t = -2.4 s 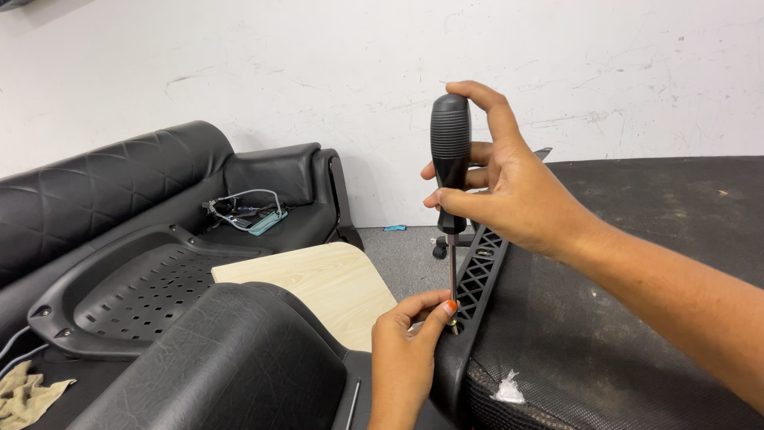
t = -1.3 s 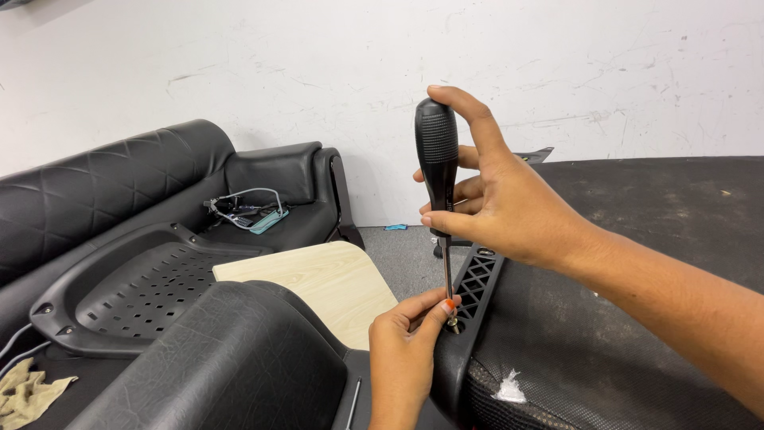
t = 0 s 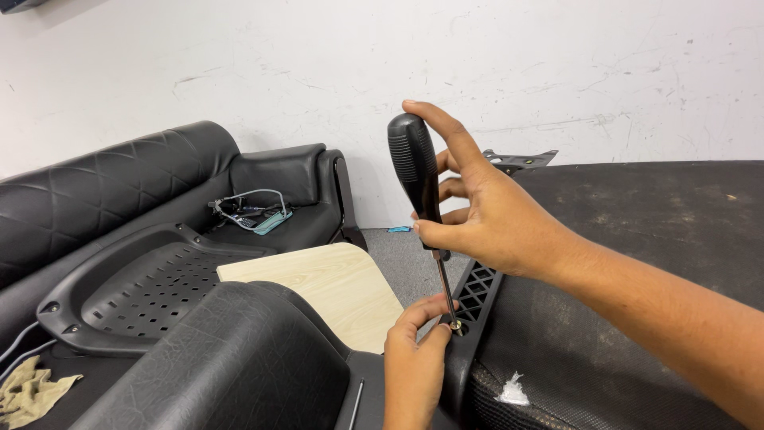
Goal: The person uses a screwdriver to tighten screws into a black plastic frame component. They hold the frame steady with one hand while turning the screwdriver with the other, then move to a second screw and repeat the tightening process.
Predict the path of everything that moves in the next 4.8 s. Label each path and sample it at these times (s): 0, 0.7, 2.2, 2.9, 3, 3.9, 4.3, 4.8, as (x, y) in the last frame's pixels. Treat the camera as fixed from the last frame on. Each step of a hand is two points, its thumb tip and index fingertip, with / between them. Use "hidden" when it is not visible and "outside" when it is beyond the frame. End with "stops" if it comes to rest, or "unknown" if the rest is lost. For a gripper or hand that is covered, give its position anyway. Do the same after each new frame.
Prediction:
left hand: (444, 328)/(456, 309) (442, 325)/(446, 321) stops
right hand: (416, 230)/(411, 99) (398, 239)/(408, 97) (436, 225)/(425, 94) (419, 224)/(415, 84) (423, 226)/(425, 89) (420, 224)/(430, 94) (407, 233)/(429, 101) (412, 228)/(428, 96)

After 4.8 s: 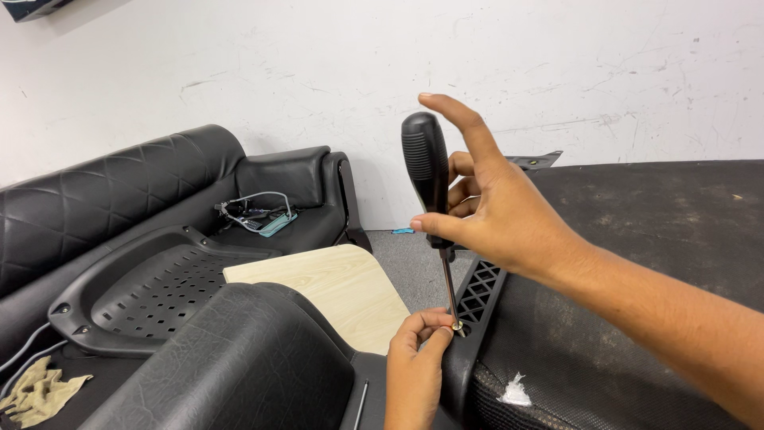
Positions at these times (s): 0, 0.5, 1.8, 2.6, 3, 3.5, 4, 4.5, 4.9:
right hand: (416, 231)/(432, 100) (426, 225)/(424, 106) (422, 235)/(429, 104) (412, 238)/(421, 101) (417, 234)/(428, 93) (412, 221)/(429, 99) (426, 218)/(430, 96) (414, 237)/(421, 102) (421, 229)/(420, 97)

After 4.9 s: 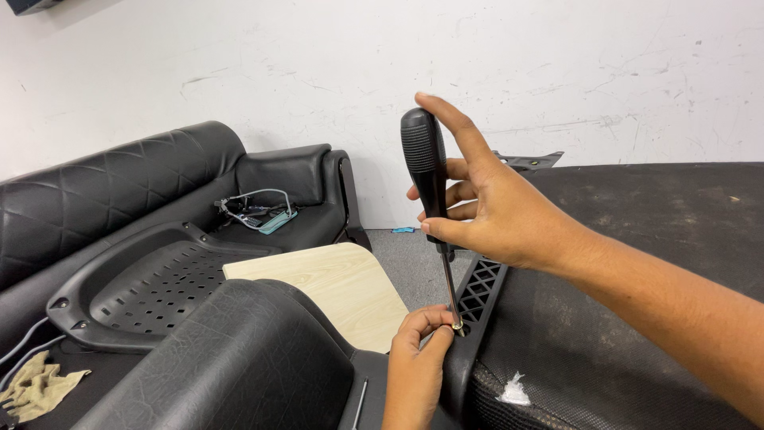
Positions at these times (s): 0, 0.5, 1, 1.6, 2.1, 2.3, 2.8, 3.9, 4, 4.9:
right hand: (423, 227)/(424, 95) (424, 235)/(431, 99) (431, 239)/(421, 104) (429, 207)/(435, 95) (420, 217)/(429, 103) (420, 220)/(422, 104) (422, 210)/(443, 91) (412, 233)/(410, 103) (415, 227)/(413, 91) (426, 229)/(431, 94)

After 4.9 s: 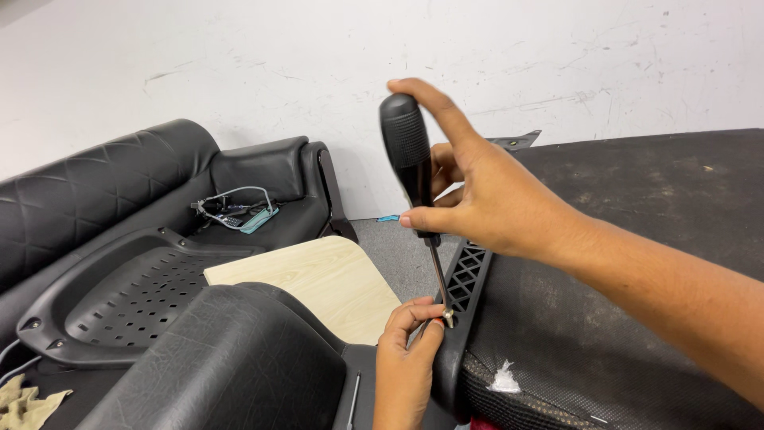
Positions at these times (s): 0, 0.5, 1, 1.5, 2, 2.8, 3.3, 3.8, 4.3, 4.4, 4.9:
black-handled screwdriver: (419, 189) (419, 190) (410, 197) (420, 193) (430, 187) (445, 183) (443, 184) (438, 184) (426, 185) stops
left hand: (437, 324)/(441, 314) (439, 325)/(448, 314) (439, 324)/(445, 311) (438, 324)/(446, 312) (437, 325)/(445, 310) (449, 322)/(444, 302) stops
right hand: (406, 224)/(402, 84) (400, 224)/(407, 88) (399, 222)/(390, 96) (392, 221)/(403, 87) (426, 207)/(410, 79) (429, 195)/(437, 85) (432, 198)/(430, 82) (424, 201)/(430, 84) (411, 201)/(425, 77) stops

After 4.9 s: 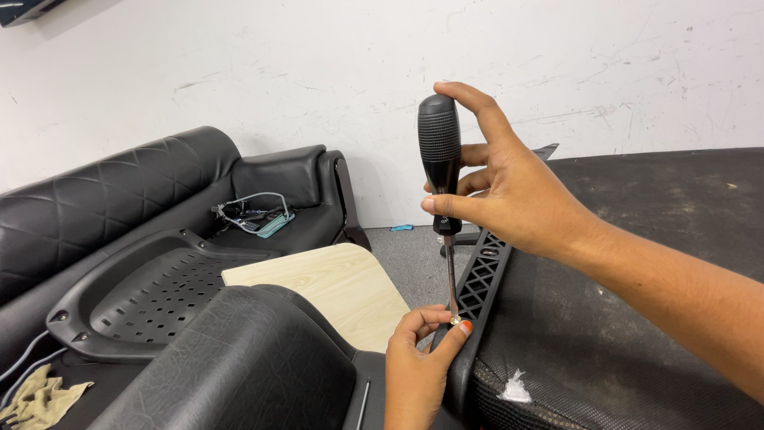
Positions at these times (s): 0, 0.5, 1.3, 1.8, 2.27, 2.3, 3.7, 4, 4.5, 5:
black-handled screwdriver: (444, 191) (444, 192) (434, 194) (440, 194) (441, 195) (442, 195) (434, 199) stops
right hand: (429, 205)/(448, 86) (424, 206)/(447, 87) (421, 221)/(426, 88) (432, 224)/(425, 77) (415, 215)/(429, 91) (417, 216)/(429, 91) (426, 222)/(422, 85) (405, 239)/(405, 98) (424, 222)/(415, 86) (408, 232)/(411, 93)

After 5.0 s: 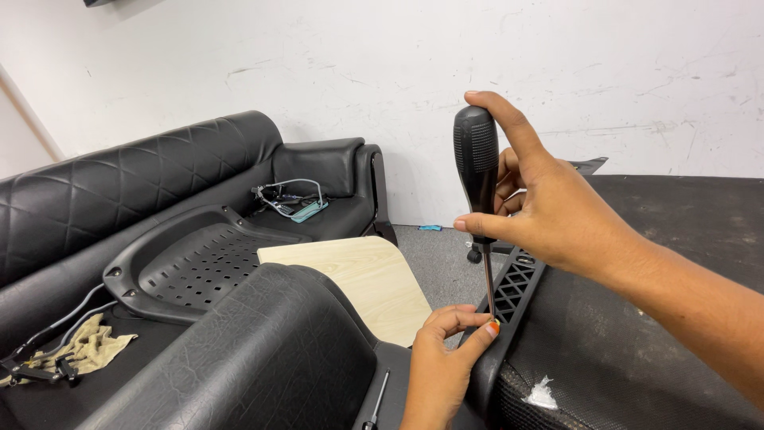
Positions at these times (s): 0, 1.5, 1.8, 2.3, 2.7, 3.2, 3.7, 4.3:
black-handled screwdriver: (481, 199) (482, 198) (482, 196) (487, 194) (489, 193) (482, 196) (488, 196) (498, 193)
right hand: (452, 227)/(471, 88) (462, 227)/(480, 89) (466, 218)/(477, 90) (466, 222)/(486, 88) (479, 214)/(492, 83) (462, 222)/(478, 88) (472, 228)/(482, 91) (489, 198)/(495, 88)

